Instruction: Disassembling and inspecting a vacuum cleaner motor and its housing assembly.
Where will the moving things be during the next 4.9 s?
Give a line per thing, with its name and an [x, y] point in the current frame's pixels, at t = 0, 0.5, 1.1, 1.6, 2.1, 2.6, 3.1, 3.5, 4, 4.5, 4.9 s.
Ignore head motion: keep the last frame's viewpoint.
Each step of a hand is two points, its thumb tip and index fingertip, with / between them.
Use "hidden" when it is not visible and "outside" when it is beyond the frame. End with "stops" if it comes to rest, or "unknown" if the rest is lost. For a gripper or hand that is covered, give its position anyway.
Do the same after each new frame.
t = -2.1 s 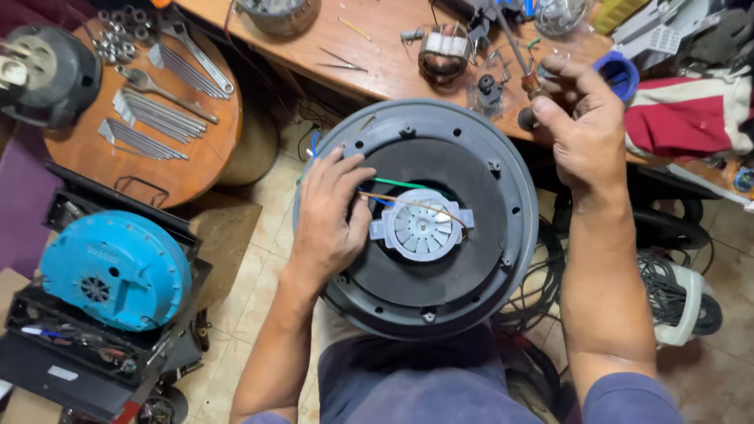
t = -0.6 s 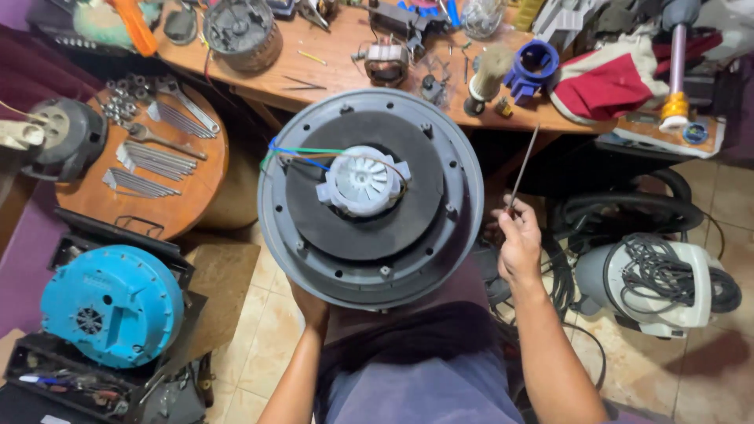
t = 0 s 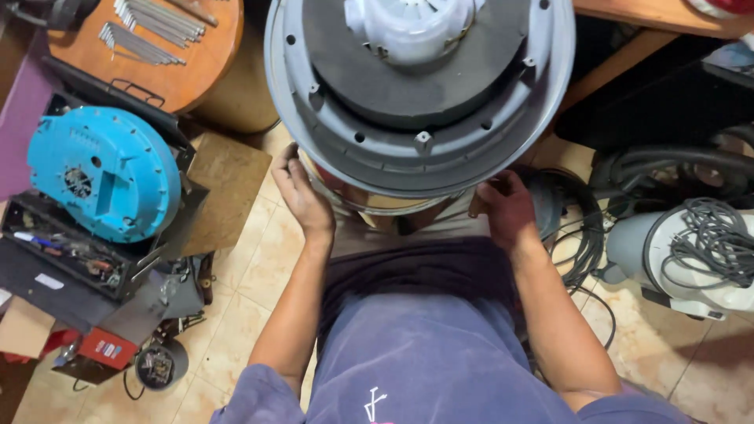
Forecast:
grey round motor housing with motor and wires: [418, 59] [439, 56] [410, 54] [410, 69] [417, 75] [409, 71] [434, 77] stops
blue round plastic cover: [104, 173] [104, 173] [104, 173] [104, 173] [104, 173] [104, 173] [104, 173] [104, 173] [143, 160] [92, 143] outside
left hand: [289, 162]/[293, 146] [337, 187]/[339, 179] [284, 109]/[304, 107] [289, 128]/[307, 128] [290, 134]/[307, 132] [357, 97]/[314, 27] [247, 118]/[242, 100] [219, 188]/[224, 185] [205, 192]/[216, 187] [140, 188]/[131, 174] [70, 220]/[52, 184]
right hand: [482, 185]/[485, 174] [435, 173]/[438, 159] [539, 107]/[519, 95] [533, 111]/[520, 98] [538, 123]/[522, 107] [477, 88]/[526, 15] [527, 119]/[546, 83] [311, 247]/[303, 235] [258, 232]/[259, 225] [266, 227]/[266, 220] [220, 231]/[209, 211]

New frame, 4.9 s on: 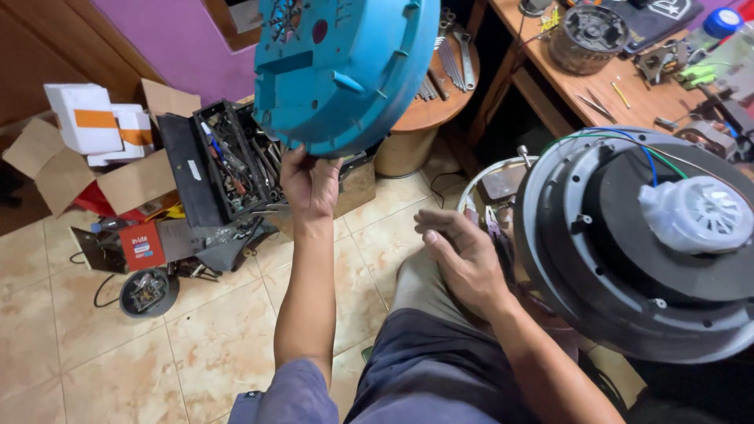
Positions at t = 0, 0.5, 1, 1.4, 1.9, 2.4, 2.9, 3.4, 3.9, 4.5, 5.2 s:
grey round motor housing with motor and wires: [650, 241] [650, 241] [650, 241] [650, 241] [660, 241] [672, 236] [698, 262] [666, 324] [674, 330] [735, 350] [735, 350]
blue round plastic cover: [342, 53] [630, 152] outside [552, 141] [513, 137] [489, 132] [565, 160] [677, 200] [699, 206] outside outside
left hand: [298, 148]/[302, 117] [445, 147]/[480, 121] [565, 144]/[594, 133] [468, 144]/[493, 120] [426, 172]/[444, 137] [400, 160]/[410, 131] [447, 167]/[467, 137] [505, 161]/[538, 147] [519, 164]/[549, 153] [563, 195]/[604, 171] [575, 166]/[607, 156]
right hand: [428, 236]/[421, 216] outside outside outside [620, 335]/[618, 311] [712, 345]/[704, 311] outside outside outside outside outside

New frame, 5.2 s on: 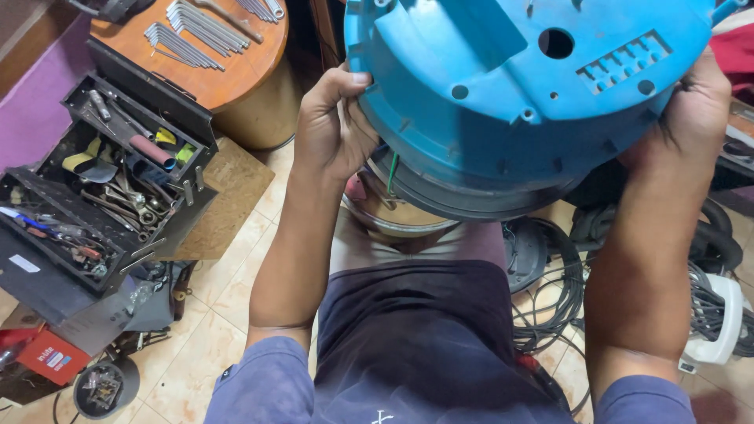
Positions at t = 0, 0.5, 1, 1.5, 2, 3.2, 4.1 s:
blue round plastic cover: [530, 53] [544, 73] [542, 76] [640, 31] [647, 31] [558, 123] [516, 141]
left hand: [356, 78]/[379, 52] [386, 164]/[378, 106] [394, 172]/[386, 137] [377, 58]/[380, 41] outside [436, 14]/outside [434, 17]/outside
right hand: [686, 31]/[657, 30] [688, 93]/[654, 67] [686, 119]/[659, 83] outside/[736, 68] [724, 136]/[702, 105] [694, 124]/[673, 91] [733, 112]/[694, 72]

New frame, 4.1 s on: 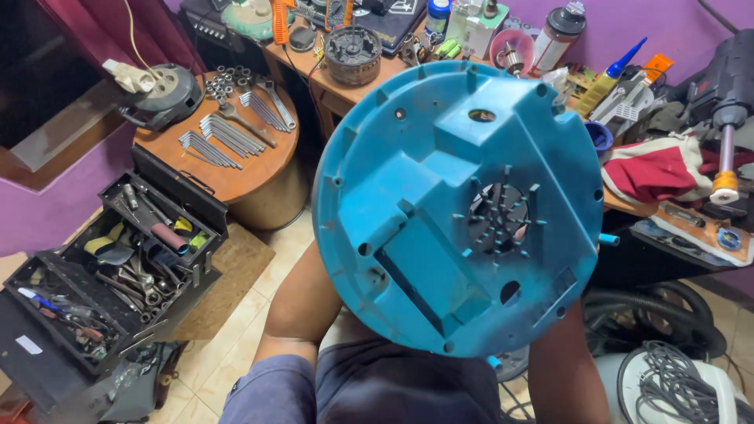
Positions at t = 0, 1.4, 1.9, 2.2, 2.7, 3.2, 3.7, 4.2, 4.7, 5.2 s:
blue round plastic cover: [459, 210] [628, 177] [625, 177] [615, 180] [599, 183] [601, 171] [606, 176] [608, 173] [496, 203] [474, 212]
left hand: [382, 122]/[406, 105] [510, 95]/[506, 85] [524, 104]/[511, 90] [524, 88]/[520, 97] [500, 88]/[492, 74] [514, 103]/[510, 89] [506, 93]/[497, 91] [497, 103]/[493, 91] [455, 111]/[450, 98] [408, 151]/[411, 135]
right hand: [610, 186]/[576, 158] [520, 217]/[485, 195] [524, 220]/[499, 213] [511, 221]/[475, 205] [499, 233]/[483, 236] [495, 231]/[455, 220] [498, 232]/[458, 221] [500, 232]/[458, 221] [523, 226]/[484, 215] [549, 225]/[519, 215]

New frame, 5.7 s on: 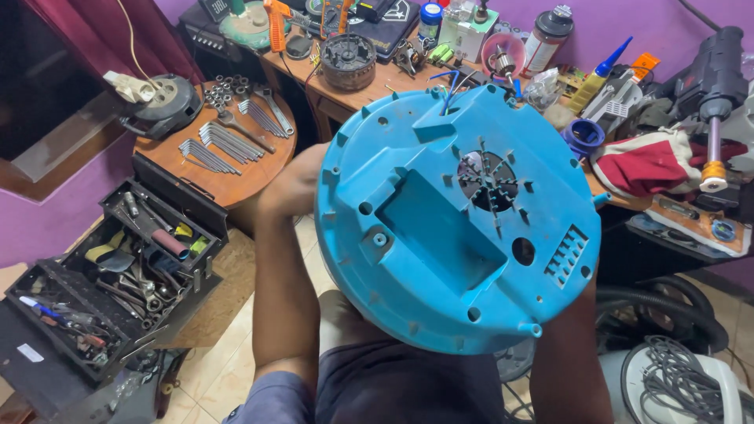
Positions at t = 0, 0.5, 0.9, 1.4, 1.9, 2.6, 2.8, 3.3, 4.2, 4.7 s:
blue round plastic cover: [459, 218] [452, 234] [443, 236] [443, 231] [457, 222] [457, 211] [451, 213] [450, 188] [442, 183] [442, 186]
left hand: [351, 172]/[363, 156] [442, 104]/[413, 113] [428, 127]/[407, 129] [426, 34]/[414, 50] [364, 15]/[365, 23] [312, 83]/[328, 94] [349, 117]/[371, 126] [370, 130]/[378, 130] [368, 130]/[371, 125] [346, 156]/[351, 141]
right hand: [564, 228]/[537, 217] [568, 221]/[539, 211] [571, 216]/[544, 198] [570, 207]/[542, 190] [576, 206]/[542, 195] [577, 189]/[550, 187] [568, 194]/[543, 190] [562, 152]/[545, 159] [539, 149]/[531, 158] [545, 158]/[536, 172]

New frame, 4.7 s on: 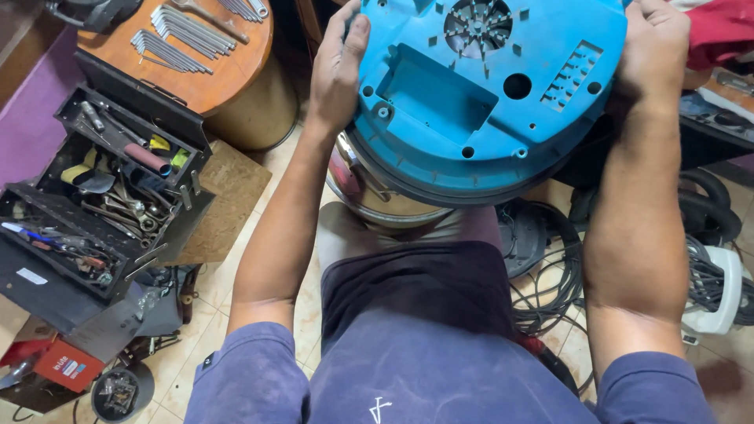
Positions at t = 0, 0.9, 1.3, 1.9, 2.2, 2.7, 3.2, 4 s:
grey round motor housing with motor and wires: [448, 194] [458, 202] [456, 200] [472, 204] [469, 198] [474, 206] stops
blue round plastic cover: [485, 61] [490, 59] [480, 59] [484, 66] [488, 64] [497, 76] stops
left hand: [360, 22]/outside outside/[354, 9] [315, 4]/[342, 6] [344, 80]/[325, 27] [336, 58]/[334, 7] [346, 40]/[362, 3] [345, 35]/[362, 11] [355, 35]/[375, 22]
right hand: [630, 9]/[612, 33] [624, 27]/[618, 28] [629, 33]/[615, 33] [635, 82]/[617, 33] [614, 96]/[610, 59] [612, 126]/[607, 83] [596, 135]/[612, 93] [586, 148]/[604, 123]

